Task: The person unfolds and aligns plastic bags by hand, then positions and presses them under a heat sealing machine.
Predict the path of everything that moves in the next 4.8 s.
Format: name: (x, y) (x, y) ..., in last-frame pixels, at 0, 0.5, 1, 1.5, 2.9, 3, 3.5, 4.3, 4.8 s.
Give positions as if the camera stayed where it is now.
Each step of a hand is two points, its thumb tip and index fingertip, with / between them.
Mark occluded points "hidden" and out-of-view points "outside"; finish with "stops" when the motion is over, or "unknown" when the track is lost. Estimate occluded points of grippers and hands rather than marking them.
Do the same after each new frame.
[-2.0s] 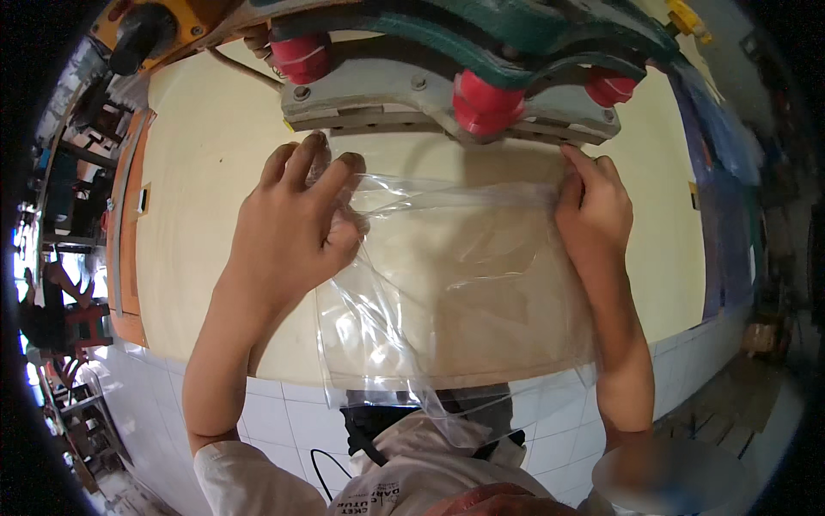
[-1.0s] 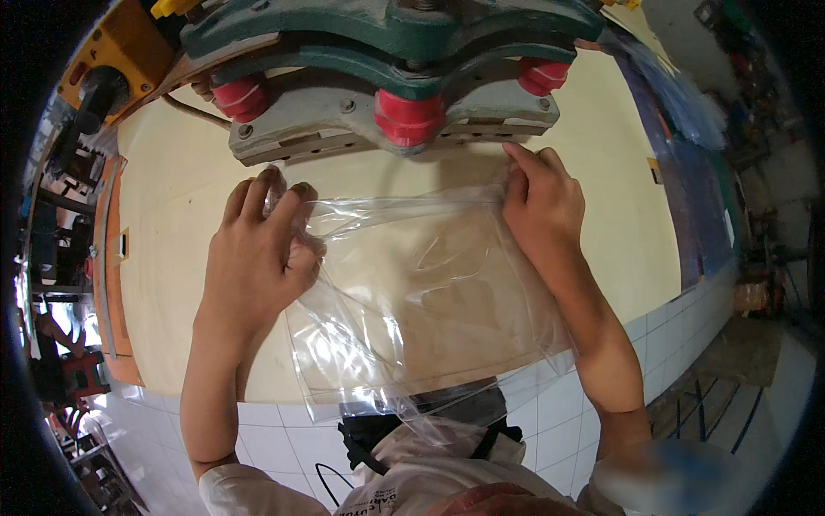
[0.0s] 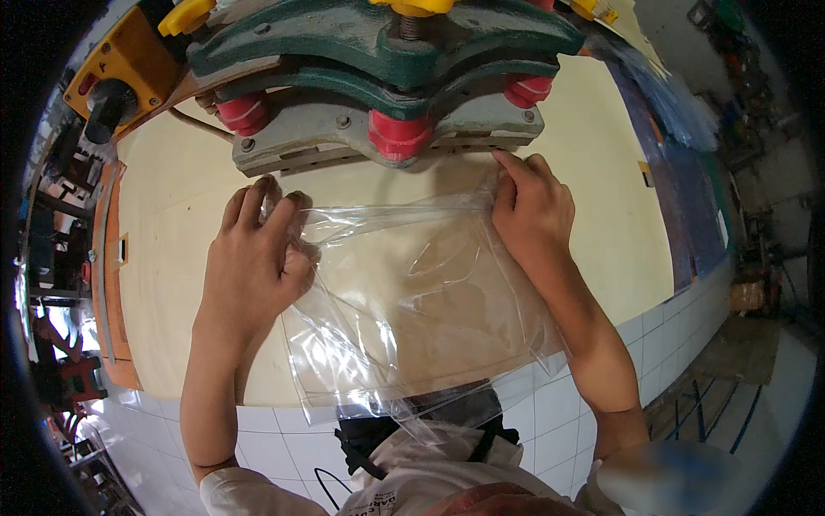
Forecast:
left hand: (291, 255)/(295, 203) (287, 255)/(290, 209) (295, 248)/(292, 208) (295, 244)/(293, 207) (161, 317)/(160, 308) (156, 321)/(157, 314) (147, 327)/(149, 321) stops
right hand: (504, 181)/(500, 159) (500, 178)/(496, 156) (512, 174)/(504, 149) (513, 173)/(505, 149) (631, 255)/(624, 248) (633, 254)/(624, 248) (643, 258)/(633, 249) stops

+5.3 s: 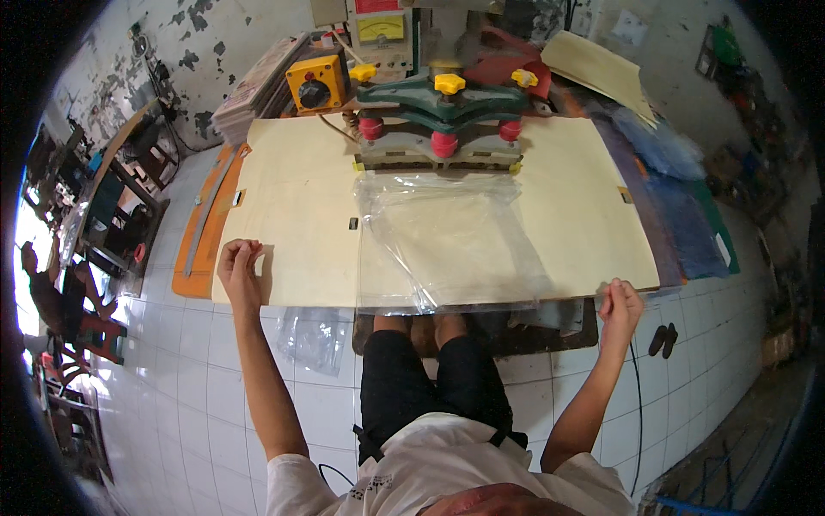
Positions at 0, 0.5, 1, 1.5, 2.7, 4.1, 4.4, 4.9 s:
clear plastic bag: (447, 241) (447, 241) (448, 236) (456, 237) (464, 382) (486, 315) (500, 316) (515, 318)
left hand: (243, 246)/(246, 244) (284, 218)/(287, 215) (367, 174)/(360, 177) (377, 177)/(368, 182) (484, 328)/(481, 317) (432, 297)/(432, 294) (434, 289)/(433, 288) (443, 283)/(440, 279)
right hand: (619, 278)/(608, 287) (558, 214)/(560, 212) (513, 173)/(521, 194) (505, 172)/(516, 184) (511, 355)/(519, 335) (579, 272)/(581, 263) (620, 284)/(621, 276) (637, 305)/(635, 297)

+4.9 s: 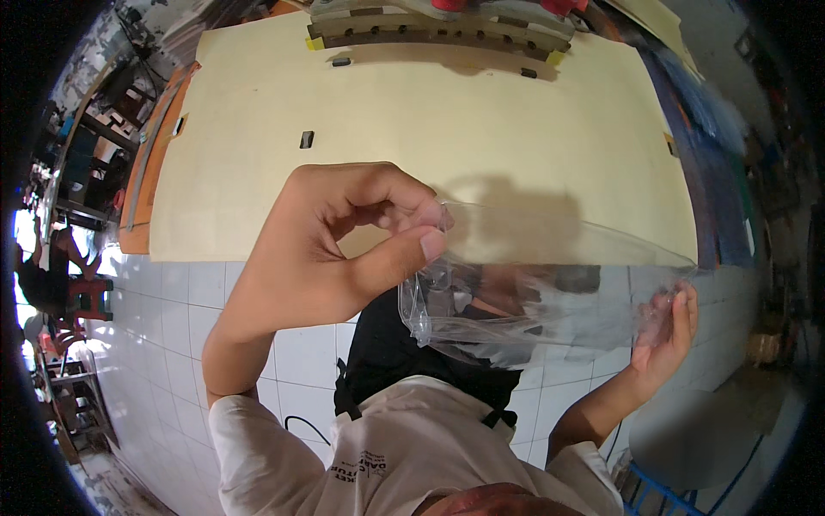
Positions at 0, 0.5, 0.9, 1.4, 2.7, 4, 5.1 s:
clear plastic bag: (535, 286) (522, 286) (516, 282) (506, 281) (507, 281) (510, 293) (500, 308)
left hand: (430, 243)/(426, 233) (421, 225)/(417, 209) (407, 219)/(403, 201) (393, 219)/(392, 183) (399, 219)/(396, 189) (381, 263)/(392, 265) (372, 276)/(370, 269)
right hand: (684, 290)/(680, 278) (681, 292)/(680, 278) (676, 293)/(676, 282) (671, 292)/(671, 278) (667, 280)/(667, 257) (658, 284)/(664, 259) (662, 297)/(678, 274)

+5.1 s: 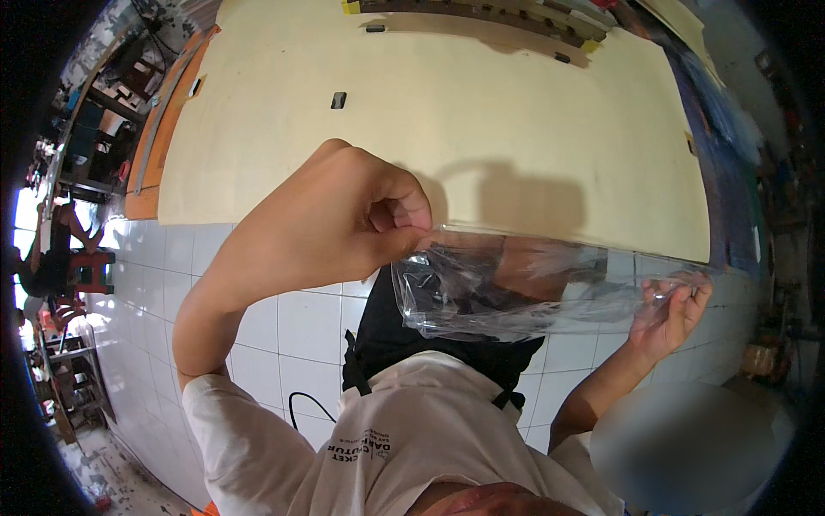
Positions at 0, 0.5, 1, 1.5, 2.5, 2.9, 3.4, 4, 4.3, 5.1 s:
clear plastic bag: (535, 284) (494, 327) (564, 468) (642, 383) (544, 265) (540, 269) (545, 270) (548, 273) (551, 276) (559, 276)
left hand: (412, 239)/(410, 232) (405, 256)/(433, 237) (664, 429)/(662, 420) (671, 373)/(697, 315) (533, 193)/(536, 153) (540, 178)/(542, 145) (536, 174)/(547, 154) (544, 182)/(555, 163) (545, 178)/(566, 165) (554, 179)/(553, 176)
right hand: (681, 290)/(697, 271) (679, 420)/(652, 384) (644, 425)/(637, 376) (730, 313)/(739, 299) (581, 184)/(575, 154) (572, 186)/(566, 160) (590, 177)/(568, 172) (585, 183)/(574, 180) (583, 183)/(574, 176) (583, 194)/(578, 190)

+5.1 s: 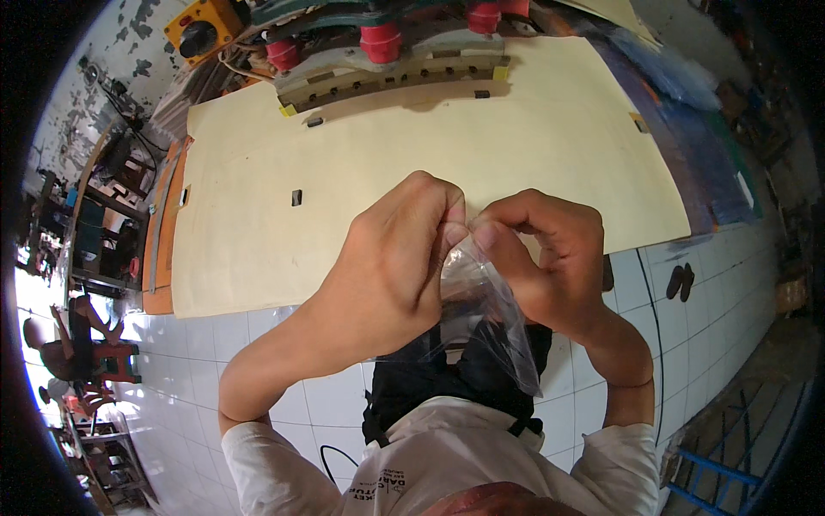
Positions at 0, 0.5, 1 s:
right hand: (481, 232)/(482, 228) (472, 242)/(466, 215) (470, 237)/(478, 231)

